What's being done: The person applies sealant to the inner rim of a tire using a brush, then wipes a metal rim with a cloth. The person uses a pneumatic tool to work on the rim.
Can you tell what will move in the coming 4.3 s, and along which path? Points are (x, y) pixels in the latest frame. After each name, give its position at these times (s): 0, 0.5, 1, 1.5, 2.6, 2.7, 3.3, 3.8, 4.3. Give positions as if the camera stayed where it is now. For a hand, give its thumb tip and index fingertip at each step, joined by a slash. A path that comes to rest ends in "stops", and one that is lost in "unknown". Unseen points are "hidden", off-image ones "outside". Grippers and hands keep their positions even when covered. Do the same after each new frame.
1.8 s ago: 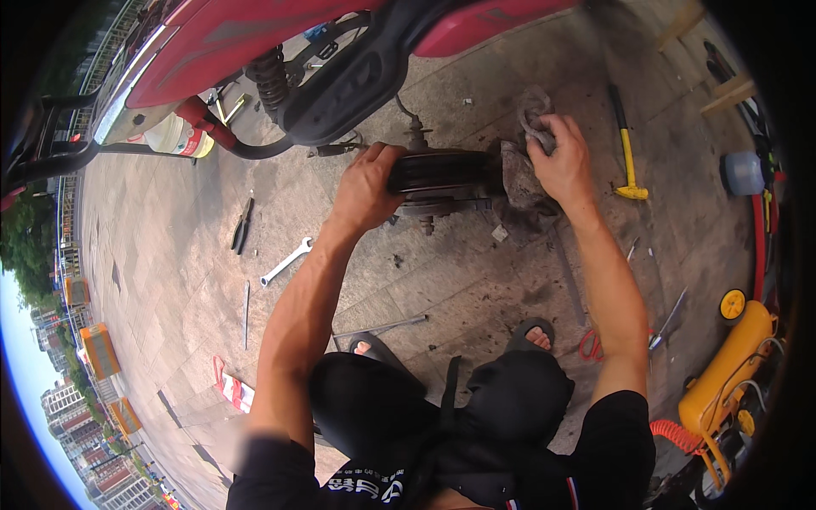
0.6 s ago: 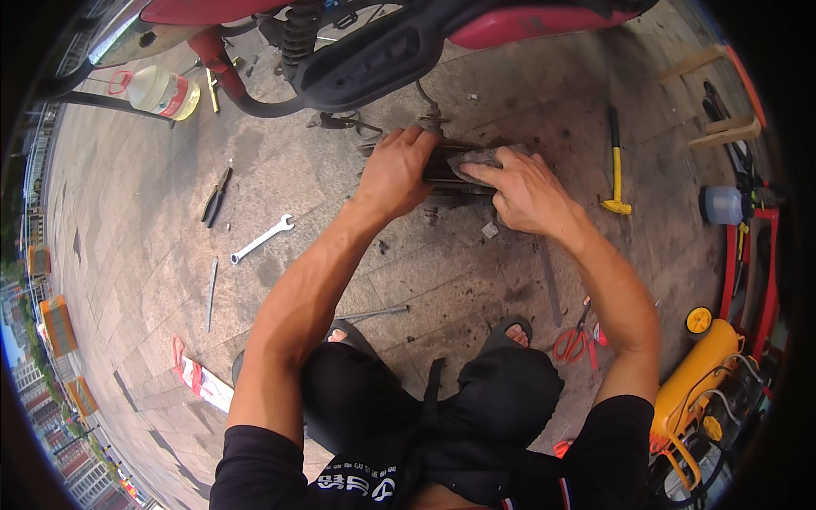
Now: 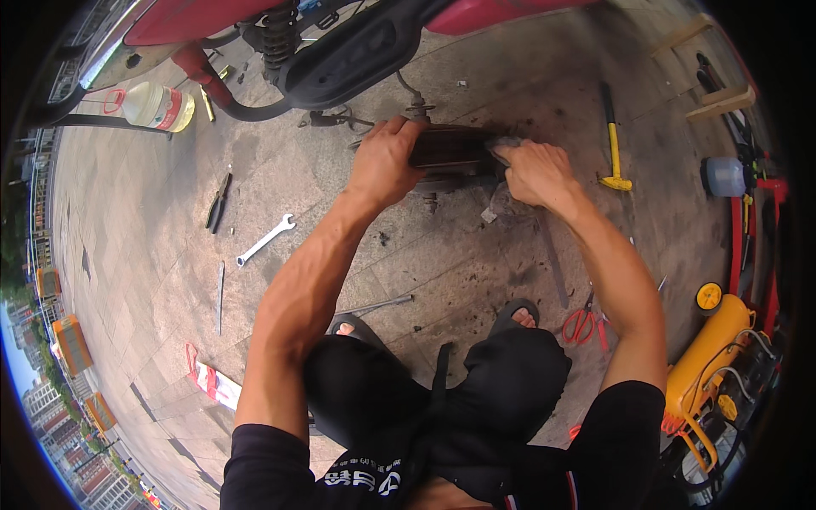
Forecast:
black metal wheel rim with hub motor: (444, 156) (422, 161) (426, 157) (424, 168) (437, 154) (434, 146) (419, 168) (417, 151) (428, 163)
dirty grey-brown cloth: (505, 159) (460, 152) (497, 154) (495, 152) (491, 162) (493, 153) (508, 154) (491, 172) (600, 141)
left hand: (414, 166)/(420, 129) (387, 173)/(392, 137) (383, 172)/(385, 134) (380, 184)/(383, 148) (417, 169)/(421, 128) (413, 162)/(418, 124) (398, 186)/(405, 146) (382, 174)/(381, 137) (401, 185)/(411, 142)
right hand: (523, 172)/(502, 156) (483, 168)/(456, 149) (495, 167)/(483, 145) (490, 183)/(479, 160) (471, 157)/(469, 137) (471, 161)/(466, 141) (476, 176)/(460, 163) (501, 158)/(495, 148) (640, 111)/(642, 102)

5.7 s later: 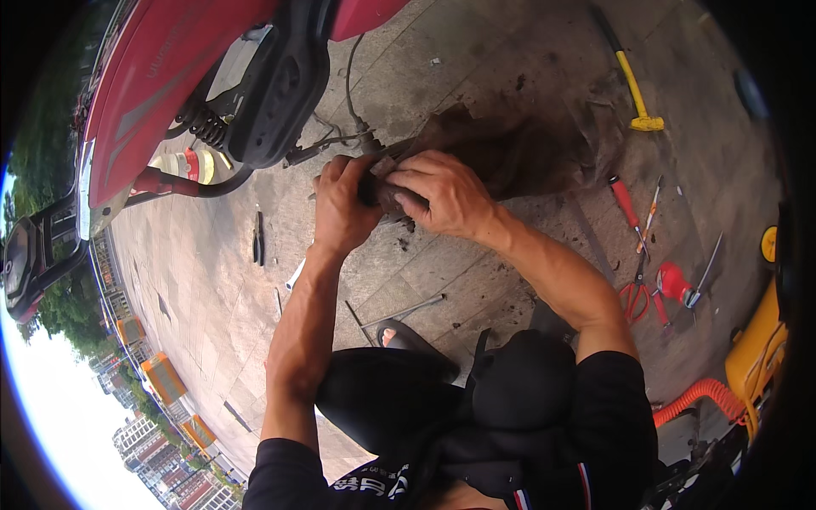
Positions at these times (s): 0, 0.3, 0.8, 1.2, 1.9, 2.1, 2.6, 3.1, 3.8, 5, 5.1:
black metal wheel rim with hub motor: (375, 185) (380, 179) (402, 164) (397, 162) (364, 185) (347, 191) (405, 164) (373, 178) (379, 186) (399, 185) (381, 187)
dirty grey-brown cloth: (497, 150) (499, 148) (526, 146) (527, 138) (512, 145) (500, 134) (523, 132) (514, 138) (513, 145) (519, 140) (505, 150)
left hand: (382, 195)/(370, 158) (377, 204)/(366, 164) (385, 188)/(364, 152) (382, 189)/(356, 152) (366, 203)/(343, 173) (368, 200)/(345, 170) (408, 180)/(382, 135) (381, 196)/(354, 166) (375, 211)/(354, 180) (381, 220)/(365, 183) (382, 220)/(367, 184)
right hand: (417, 194)/(405, 180) (428, 179)/(420, 163) (458, 148)/(448, 138) (444, 149)/(436, 136) (417, 167)/(404, 156) (392, 181)/(380, 169) (452, 147)/(435, 142) (421, 156)/(414, 145) (422, 176)/(414, 161) (452, 186)/(445, 171) (428, 208)/(416, 194)

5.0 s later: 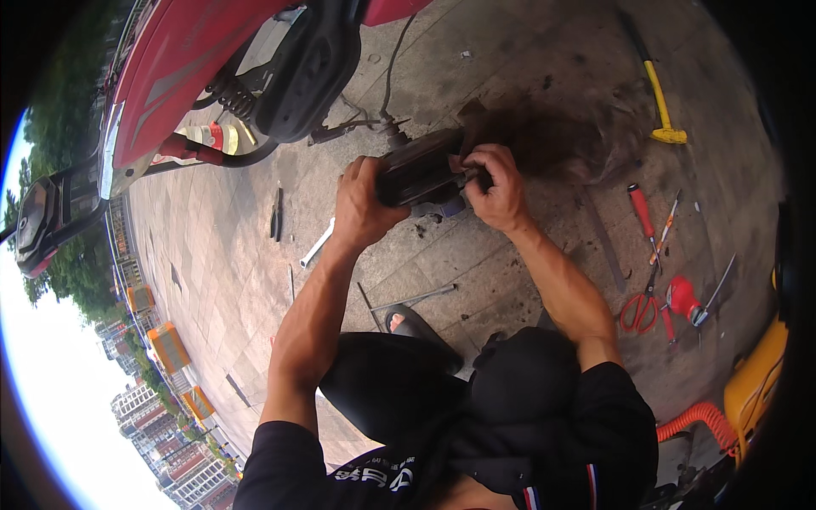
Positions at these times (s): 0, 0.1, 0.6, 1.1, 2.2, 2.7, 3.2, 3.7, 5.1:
black metal wheel rim with hub motor: (421, 171) (402, 171) (428, 171) (419, 162) (416, 159) (413, 162) (413, 161) (420, 136) (411, 155)
dirty grey-brown cloth: (542, 138) (528, 145) (545, 144) (551, 139) (550, 134) (549, 141) (543, 139) (567, 135) (543, 143)
left hand: (400, 203)/(387, 165) (401, 204)/(389, 166) (412, 205)/(397, 168) (395, 190)/(377, 157) (381, 192)/(364, 154) (376, 193)/(354, 158) (378, 188)/(357, 153) (389, 167)/(360, 130) (404, 174)/(384, 139)
right hand: (473, 177)/(467, 161) (447, 195)/(436, 180) (478, 178)/(470, 162) (484, 149)/(480, 133) (475, 161)/(476, 131) (475, 157)/(471, 137) (477, 154)/(479, 139) (484, 114)/(480, 98) (458, 160)/(452, 134)

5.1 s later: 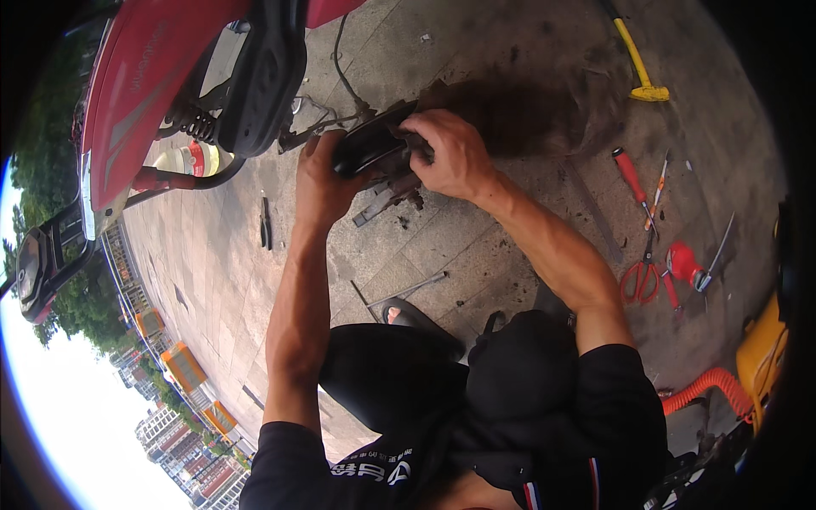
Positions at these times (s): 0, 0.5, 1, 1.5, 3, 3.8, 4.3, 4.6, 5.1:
black metal wheel rim with hub motor: (376, 149) (405, 146) (405, 139) (395, 146) (409, 150) (395, 142) (405, 145) stops
dirty grey-brown cloth: (516, 117) (537, 107) (536, 110) (519, 111) (605, 48) stops
left hand: (372, 169)/(346, 138) (379, 173)/(356, 139) (390, 162)/(364, 130) (399, 165)/(375, 130) (373, 173)/(366, 134) (376, 171)/(327, 102) (577, 271)/(588, 283) outside/(429, 31) (268, 324)/(276, 322)
right hand: (425, 147)/(414, 122) (493, 124)/(490, 108) (441, 119)/(426, 102) (418, 149)/(403, 132) (519, 110)/(519, 98) (552, 231)/(556, 219) (672, 395)/(684, 235) (670, 450)/(663, 453) (683, 499)/(678, 486)

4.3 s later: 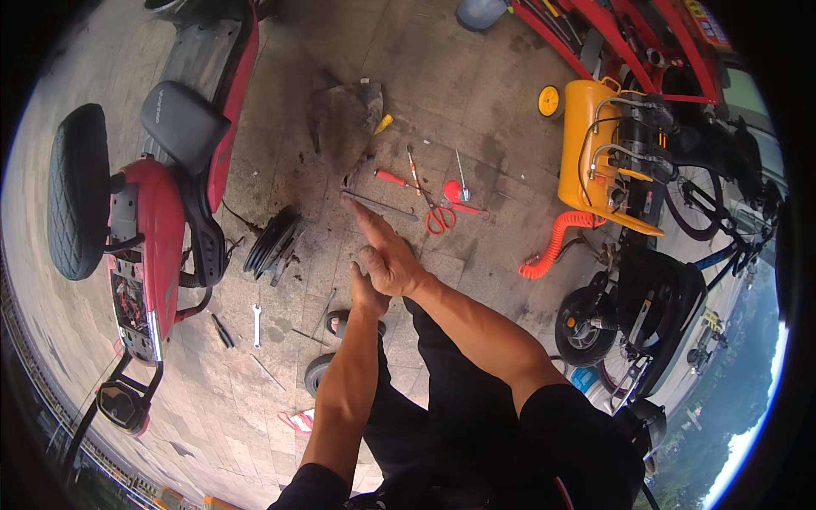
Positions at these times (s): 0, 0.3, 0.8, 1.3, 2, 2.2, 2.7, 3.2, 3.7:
teal air blow gun: hidden hidden hidden hidden (660, 4) (658, 5) hidden (586, 144) (445, 310)
left hand: (350, 250)/(373, 248) (253, 229)/(269, 220) (268, 340)/(270, 341) (236, 288)/(241, 287) (351, 241)/(342, 247) (399, 189)/(385, 199) (414, 199)/(400, 207) (541, 147)/(555, 163) (442, 276)/(455, 283)
right hand: (361, 260)/(355, 223) (520, 281)/(527, 286) (520, 291)/(520, 289) (564, 292)/(562, 288) (690, 56)/(687, 56) (660, 21)/(659, 19) outside/(676, 1) (592, 195)/(597, 161) (517, 322)/(518, 310)

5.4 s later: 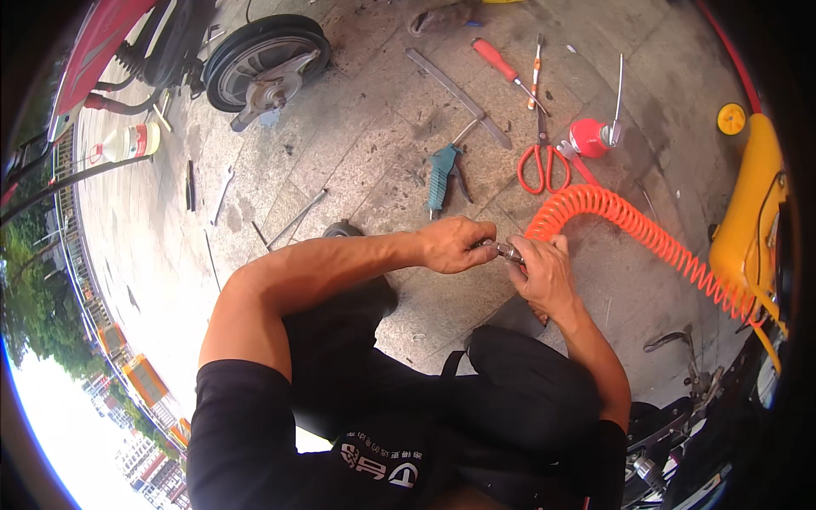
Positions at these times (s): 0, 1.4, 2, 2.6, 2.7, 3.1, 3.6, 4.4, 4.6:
black metal wheel rim with hub motor: (265, 66) (265, 66) (265, 66) (265, 66) (265, 66) (265, 66) (276, 61) (287, 58) (286, 57)
teal air blow gun: (445, 170) (444, 173) (452, 137) (460, 144) (454, 143) (412, 116) (342, 41) (278, 37) (282, 37)
orange coiled air hose: (625, 217) (665, 257) (633, 278) (635, 288) (635, 284) (615, 278) (587, 236) (527, 210) (539, 199)
small metal air chuck fitting: (490, 245) (510, 248) stops
left hand: (493, 255)/(484, 243) (451, 175)/(428, 150) (452, 102)/(457, 103) (462, 92)/(463, 96) (458, 91)/(458, 96) (424, 66)/(421, 72) (253, 28)/(237, 20) (244, 39)/(239, 37) (244, 38)/(238, 37)
right hand: (510, 264)/(514, 239) (568, 238)/(580, 216) (505, 213)/(516, 197) (513, 196)/(530, 182) (511, 190)/(527, 176) (491, 135)/(503, 120) (424, 67)/(409, 24) (349, 47)/(358, 31) (352, 45)/(359, 29)

